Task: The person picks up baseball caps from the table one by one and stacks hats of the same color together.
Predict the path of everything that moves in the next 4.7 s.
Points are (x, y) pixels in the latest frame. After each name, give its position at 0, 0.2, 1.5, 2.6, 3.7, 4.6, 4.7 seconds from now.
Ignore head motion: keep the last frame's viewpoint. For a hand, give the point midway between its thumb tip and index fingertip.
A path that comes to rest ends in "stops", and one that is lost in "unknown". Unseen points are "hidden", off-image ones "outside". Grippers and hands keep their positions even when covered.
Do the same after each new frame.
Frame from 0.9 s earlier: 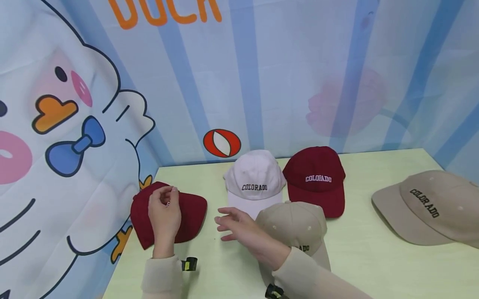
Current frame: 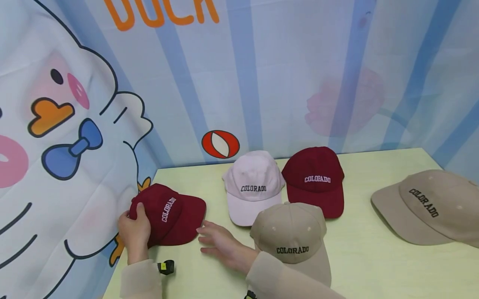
dark red baseball cap: (166, 214) (167, 214) (172, 199) (244, 176) (299, 163) (319, 167) (320, 168)
left hand: (141, 203) (144, 202) (153, 174) (235, 153) (286, 138) (300, 148) (301, 148)
right hand: (203, 220) (203, 220) (215, 205) (257, 143) (312, 145) (329, 149) (329, 149)

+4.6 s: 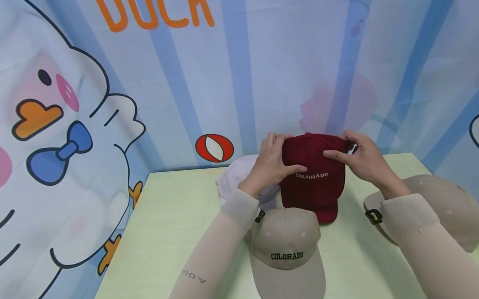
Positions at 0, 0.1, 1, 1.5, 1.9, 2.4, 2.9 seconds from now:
dark red baseball cap: (313, 170) (314, 171) (312, 178) (310, 181) stops
left hand: (294, 152) (295, 152) (295, 153) (294, 160) (301, 169) (303, 172) (321, 175)
right hand: (322, 153) (323, 153) (322, 156) (317, 156) (318, 155) (321, 155) (333, 156)

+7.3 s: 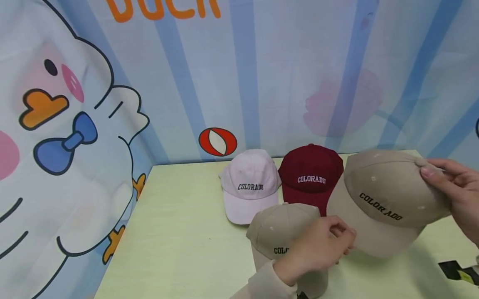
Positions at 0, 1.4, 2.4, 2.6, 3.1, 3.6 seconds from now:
beige baseball cap: (387, 201) (316, 244) (300, 252) (298, 251) (297, 251) hidden
left hand: (345, 228) (303, 201) (277, 212) stops
right hand: (403, 166) (324, 199) (307, 210) (304, 209) (300, 209) unknown

